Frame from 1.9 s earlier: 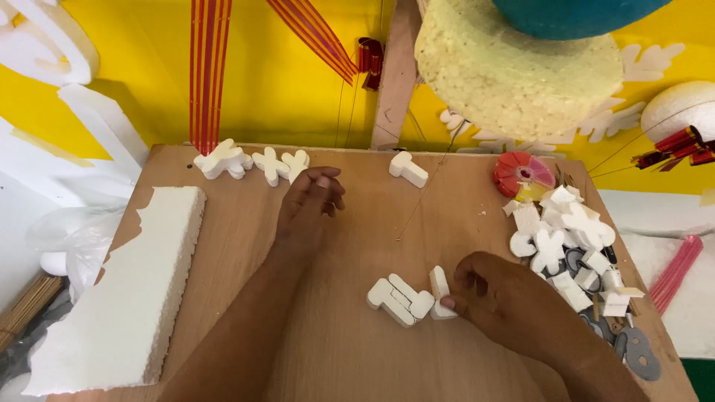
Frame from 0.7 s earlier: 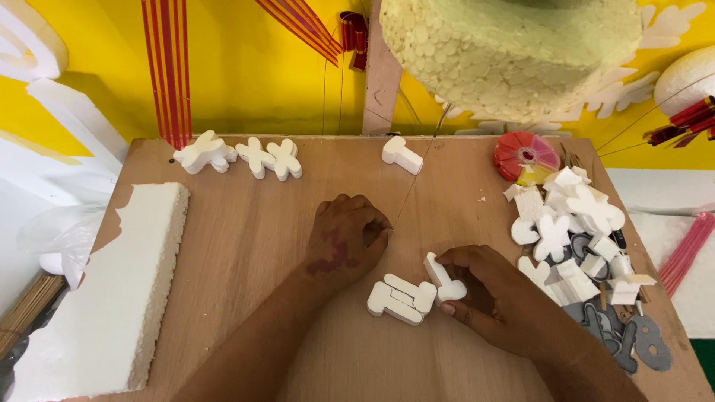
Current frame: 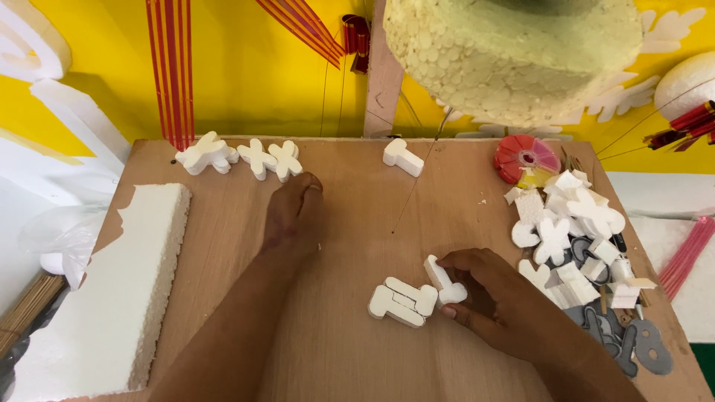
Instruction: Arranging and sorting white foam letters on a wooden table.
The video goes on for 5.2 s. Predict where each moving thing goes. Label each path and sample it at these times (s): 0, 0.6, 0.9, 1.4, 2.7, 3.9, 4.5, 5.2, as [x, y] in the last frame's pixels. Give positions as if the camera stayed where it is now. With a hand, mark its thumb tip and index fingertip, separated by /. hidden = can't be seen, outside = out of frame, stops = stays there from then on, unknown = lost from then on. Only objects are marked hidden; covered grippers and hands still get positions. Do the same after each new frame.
white foam letter T: [445, 283] [445, 284] [444, 283] [445, 285] [446, 287] [446, 287] [445, 289] [426, 253]
white foam block of interlocked letters: [403, 301] [403, 301] [403, 301] [403, 301] [403, 301] [403, 301] [403, 305] [387, 277]
left hand: [308, 193]/[317, 207] [343, 210]/[331, 227] [313, 239]/[316, 242] [318, 247]/[318, 250] [458, 300]/[447, 312] [340, 259]/[353, 257] [395, 331]/[389, 275] [397, 300]/[380, 258]
right hand: [445, 312]/[440, 267] [447, 313]/[439, 265] [448, 312]/[441, 264] [447, 312]/[440, 267] [583, 231]/[590, 222] [558, 225]/[544, 210] [455, 331]/[436, 280] [421, 275]/[421, 242]

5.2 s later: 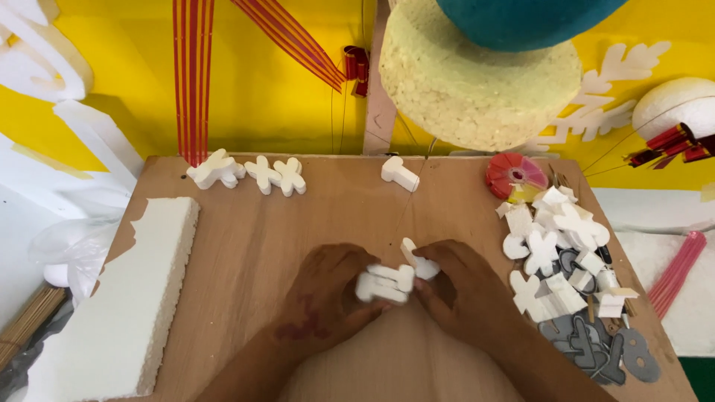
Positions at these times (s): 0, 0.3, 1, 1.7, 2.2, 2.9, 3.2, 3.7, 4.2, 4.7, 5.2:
white foam letter T: [420, 261] [432, 257] [417, 206] [417, 206] [383, 225] [384, 234] [384, 236] stops
white foam block of interlocked letters: [384, 284] [406, 284] [420, 243] [418, 230] [417, 237] [418, 243] stops
left hand: [393, 305]/[377, 266] [394, 316]/[389, 273] [322, 233]/[328, 223] [363, 238]/[366, 207] [372, 245]/[372, 215] [372, 257]/[375, 221] [375, 261]/[377, 221] stops
right hand: [416, 283]/[416, 251] [415, 295]/[427, 257] [422, 255]/[426, 229] [424, 251]/[412, 228] [416, 257]/[412, 233] [415, 260]/[409, 229] [413, 260]/[409, 232] stops

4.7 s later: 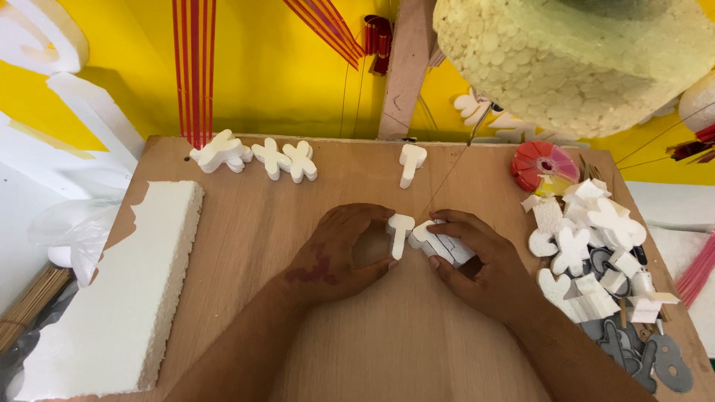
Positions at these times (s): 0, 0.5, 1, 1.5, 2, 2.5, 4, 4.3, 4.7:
white foam letter T: [400, 233] [399, 234] [399, 235] [398, 235] [398, 235] [398, 236] [397, 235] [396, 235] [382, 222]
white foam block of interlocked letters: [440, 242] [439, 243] [439, 244] [439, 244] [439, 244] [439, 245] [438, 244] [438, 253] [447, 292]
left hand: [388, 259]/[390, 217] [389, 259]/[391, 217] [388, 263]/[392, 219] [388, 262]/[391, 219] [388, 264]/[391, 221] [386, 265]/[391, 221] [385, 264]/[390, 220] [383, 264]/[387, 219] [372, 257]/[379, 198]
right hand: [434, 256]/[429, 229] [433, 258]/[428, 231] [432, 257]/[427, 231] [433, 258]/[426, 230] [432, 256]/[425, 230] [432, 258]/[426, 231] [432, 259]/[424, 233] [434, 264]/[427, 239] [453, 261]/[440, 252]

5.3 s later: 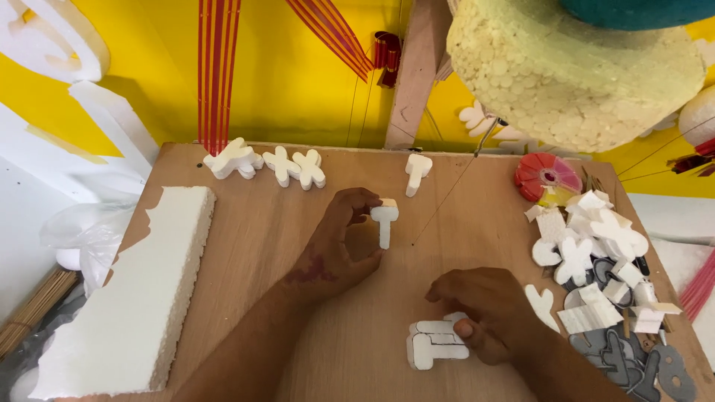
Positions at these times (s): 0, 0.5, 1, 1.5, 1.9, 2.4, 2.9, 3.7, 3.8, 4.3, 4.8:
white foam letter T: [384, 221] [379, 218] [385, 271] [431, 290] [435, 282] [447, 296] [457, 240] [435, 234] [434, 235] [436, 223] [436, 208]
left hand: [382, 254]/[379, 203] [382, 252]/[372, 198] [367, 279]/[389, 247] [424, 341]/[418, 269] [423, 316]/[429, 260] [418, 287]/[417, 280] [383, 233]/[385, 216] [403, 235]/[411, 229] [403, 235]/[410, 229] [403, 227]/[418, 214] [401, 218]/[415, 192]
right hand: [463, 323]/[434, 301] [463, 259]/[464, 277] [436, 304]/[439, 289] [436, 297]/[436, 295] [435, 295]/[442, 288] [436, 319]/[442, 284] [458, 242]/[456, 226] [433, 237]/[427, 224] [432, 237]/[427, 226] [436, 227]/[438, 215] [441, 224]/[450, 191]

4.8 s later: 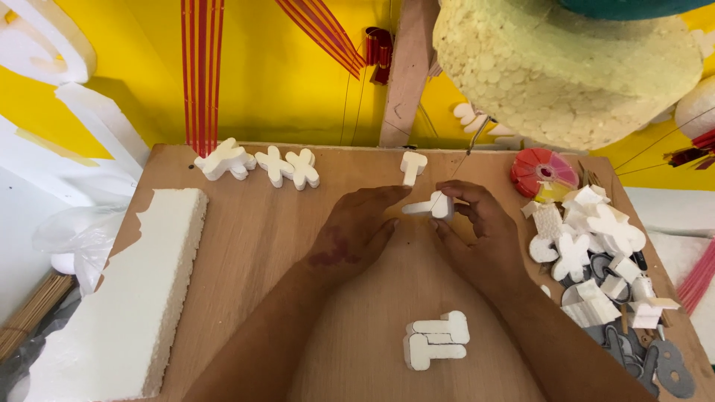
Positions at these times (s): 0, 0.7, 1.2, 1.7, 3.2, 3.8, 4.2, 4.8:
white foam letter T: [430, 207] [386, 209] [396, 217] [395, 220] stops
left hand: [394, 217]/[408, 190] [385, 222]/[390, 194] [398, 229]/[392, 203] [393, 228]/[392, 207] [389, 232]/[390, 208] stops
right hand: [435, 223]/[444, 190] [434, 224]/[428, 204] [428, 223]/[417, 213] [426, 227]/[416, 216] [421, 233]/[413, 221] stops

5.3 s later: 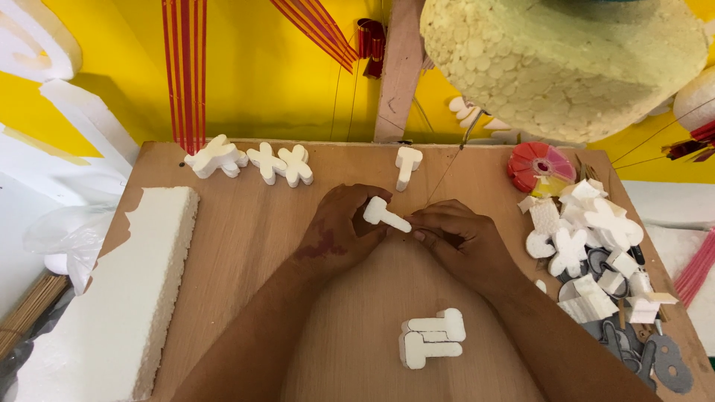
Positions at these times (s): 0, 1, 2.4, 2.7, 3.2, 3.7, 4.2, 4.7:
white foam letter T: [384, 216] [394, 213] [392, 215] [391, 214] [391, 215] [389, 209] [400, 205] [401, 206]
left hand: [383, 225]/[389, 196] [392, 224]/[388, 189] [387, 226]/[384, 192] [387, 223]/[387, 189] [388, 223]/[387, 186] [384, 220]/[384, 181] [388, 220]/[383, 183] [386, 220]/[383, 188]
right hand: [415, 231]/[405, 219] [419, 227]/[410, 205] [415, 231]/[409, 212] [417, 232]/[409, 212] [415, 234]/[408, 213] [421, 226]/[410, 205] [426, 219]/[416, 198] [424, 221]/[416, 200]

